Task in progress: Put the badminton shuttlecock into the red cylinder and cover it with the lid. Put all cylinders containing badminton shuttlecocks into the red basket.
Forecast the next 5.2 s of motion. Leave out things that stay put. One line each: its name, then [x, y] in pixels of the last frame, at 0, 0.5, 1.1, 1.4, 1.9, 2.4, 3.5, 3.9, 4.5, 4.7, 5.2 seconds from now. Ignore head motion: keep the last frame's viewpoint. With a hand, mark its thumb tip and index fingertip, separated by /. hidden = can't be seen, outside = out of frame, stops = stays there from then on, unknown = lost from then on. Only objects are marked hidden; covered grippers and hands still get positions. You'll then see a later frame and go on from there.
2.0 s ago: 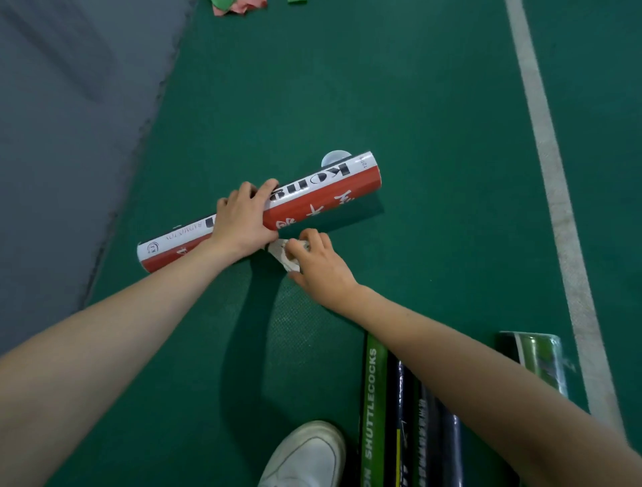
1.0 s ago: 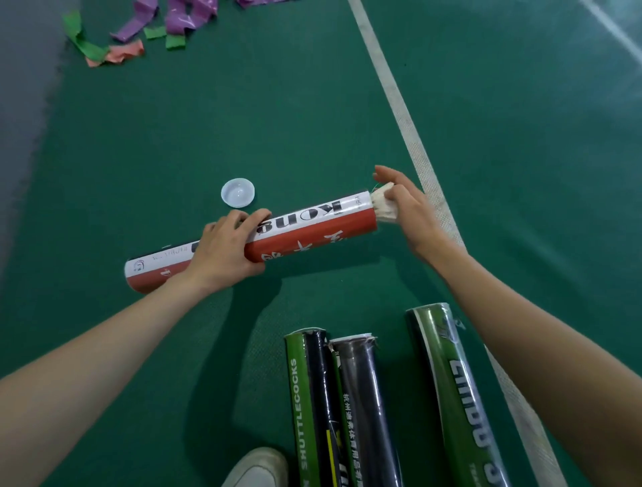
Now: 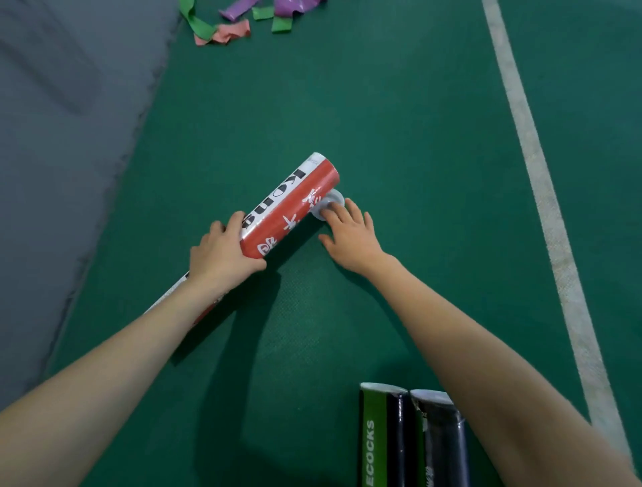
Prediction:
red and white shuttlecock tube: [249, 242] [295, 251] [517, 309] [540, 336] [554, 358] [507, 341] [549, 363] [581, 367] [572, 366] [574, 397] outside
white round plastic lid: [327, 204] [444, 233] outside outside outside outside outside outside hidden hidden hidden
left hand: [266, 263]/[244, 216] [325, 270]/[316, 214] [512, 342]/[542, 278] [519, 367]/[577, 315] [537, 386]/[598, 342] [506, 371]/[559, 332] [552, 401]/[602, 343] [555, 391]/[605, 335] [547, 384]/[607, 344] [581, 441]/outside outside
right hand: [322, 232]/[323, 205] [439, 233]/[442, 241] outside [640, 483]/outside outside outside outside outside outside outside outside

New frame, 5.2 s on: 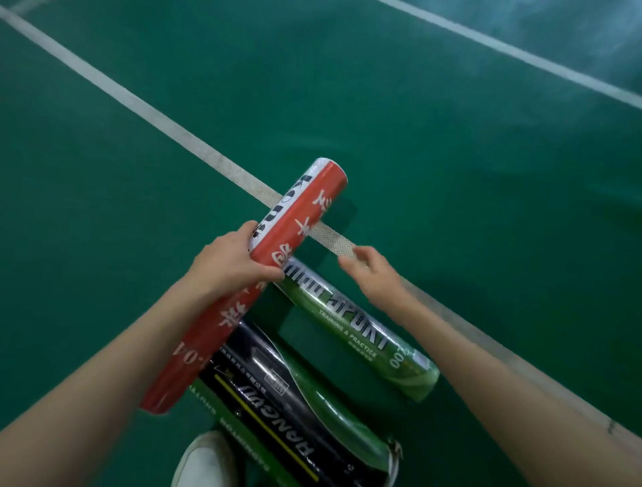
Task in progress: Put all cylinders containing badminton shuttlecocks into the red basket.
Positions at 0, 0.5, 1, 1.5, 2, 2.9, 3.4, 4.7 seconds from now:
red and white shuttlecock tube: [251, 271] [276, 282] [365, 309] hidden hidden outside outside outside
green Zimbo Sport tube: [353, 326] [371, 309] [478, 285] hidden hidden outside outside outside
left hand: [288, 273]/[267, 226] [321, 278]/[277, 247] [417, 320]/[387, 292] unknown
right hand: [337, 258]/[353, 245] [365, 342]/[388, 288] [459, 350]/[499, 320] unknown

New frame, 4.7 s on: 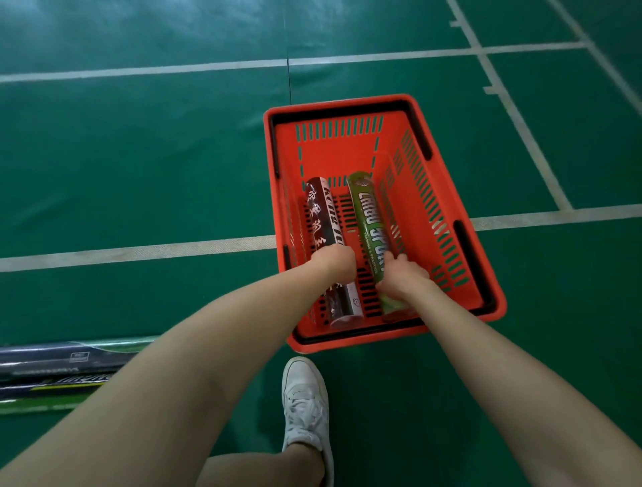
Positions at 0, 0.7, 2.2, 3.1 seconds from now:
red and white shuttlecock tube: [331, 249] [289, 242] [289, 242] hidden
green Zimbo Sport tube: [376, 241] [337, 242] [337, 242] hidden
green and black shuttlecock tube: [60, 394] [60, 394] [48, 227] [327, 225]
dark gray and green tube: [70, 359] [70, 359] [89, 173] [372, 218]
left hand: [343, 269]/[341, 272] [49, 293]/[55, 277] [102, 215]/[47, 208] [349, 225]/[308, 199]
right hand: [380, 280]/[388, 254] [78, 271]/[85, 248] [147, 223]/[155, 170] [371, 259]/[398, 225]

